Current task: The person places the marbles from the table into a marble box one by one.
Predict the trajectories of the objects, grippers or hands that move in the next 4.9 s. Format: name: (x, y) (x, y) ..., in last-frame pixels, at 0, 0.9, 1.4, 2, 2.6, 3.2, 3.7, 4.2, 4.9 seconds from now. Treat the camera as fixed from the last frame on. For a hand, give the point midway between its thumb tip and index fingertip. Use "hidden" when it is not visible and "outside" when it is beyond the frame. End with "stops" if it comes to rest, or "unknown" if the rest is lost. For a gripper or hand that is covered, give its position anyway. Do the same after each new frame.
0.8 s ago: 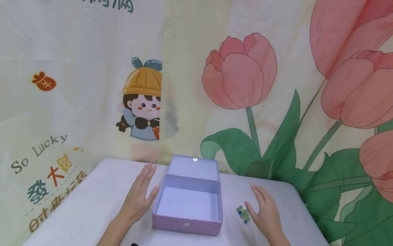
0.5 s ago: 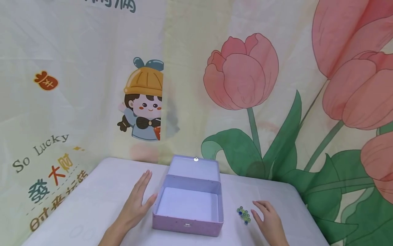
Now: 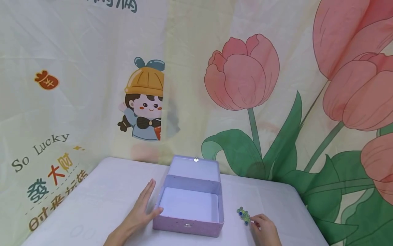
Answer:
yellow-green glass marble: (249, 219) (249, 219) (249, 220) (249, 220) (249, 219) (250, 215) (247, 211) (243, 205) (229, 197)
left hand: (149, 192) (153, 200) stops
right hand: (239, 220) (239, 220) (238, 219) (238, 219) (239, 218) (240, 215) (236, 211) (233, 206) (219, 197)

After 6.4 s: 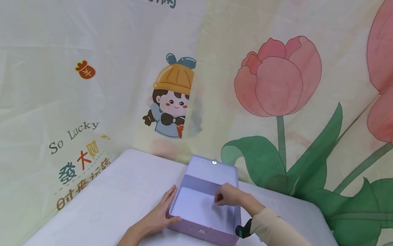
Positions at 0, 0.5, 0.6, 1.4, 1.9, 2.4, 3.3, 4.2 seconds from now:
yellow-green glass marble: (216, 202) (209, 202) (208, 202) (208, 201) (204, 191) stops
blue glass marble: (263, 238) (263, 238) (263, 238) (263, 238) (263, 238) (263, 238) (263, 235) (258, 227)
right hand: (206, 202) (200, 202) (200, 202) (199, 200) (217, 197) (250, 213) (251, 232) (245, 224)

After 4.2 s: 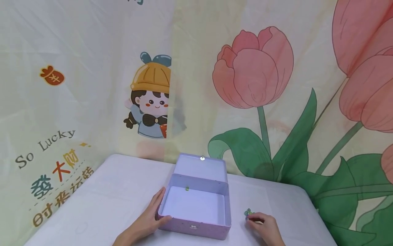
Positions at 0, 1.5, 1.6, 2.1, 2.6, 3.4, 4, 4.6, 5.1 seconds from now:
blue glass marble: (247, 218) (200, 179) (196, 180) (189, 192) (190, 201) (195, 191) stops
right hand: (235, 216) (189, 179) (186, 179) (180, 190) (181, 199) (198, 190) (241, 205) (245, 212) (244, 214)

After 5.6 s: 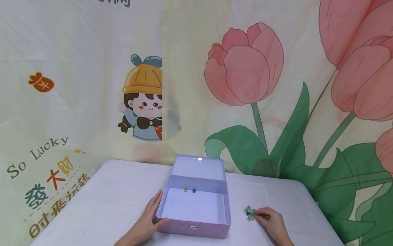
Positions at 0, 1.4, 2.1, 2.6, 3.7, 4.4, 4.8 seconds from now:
pale green glass marble: (255, 213) (248, 204) (216, 185) (193, 180) (191, 197) (193, 194) (193, 194)
right hand: (244, 212) (237, 200) (206, 185) (184, 179) (182, 197) (186, 194) (206, 191)

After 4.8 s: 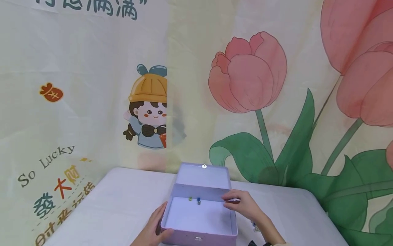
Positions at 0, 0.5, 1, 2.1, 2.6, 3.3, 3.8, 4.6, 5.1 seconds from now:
clear teal glass marble: hidden (260, 221) (260, 221) (260, 221) (262, 221) (260, 217) (251, 215) (221, 199) (207, 200)
right hand: (212, 200) (247, 212) (252, 215) (249, 220) (249, 219) (247, 214) (239, 213) (210, 198) (197, 199)

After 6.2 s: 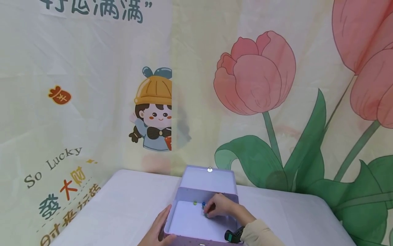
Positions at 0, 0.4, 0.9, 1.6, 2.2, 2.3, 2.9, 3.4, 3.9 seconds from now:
green glass marble: (268, 238) (268, 238) (268, 238) (268, 238) (268, 236) (268, 236) (269, 236) (268, 233) (264, 226)
right hand: (196, 213) (203, 206) (243, 213) (256, 232) (254, 234) (255, 234) (255, 233) (254, 232) (250, 225)

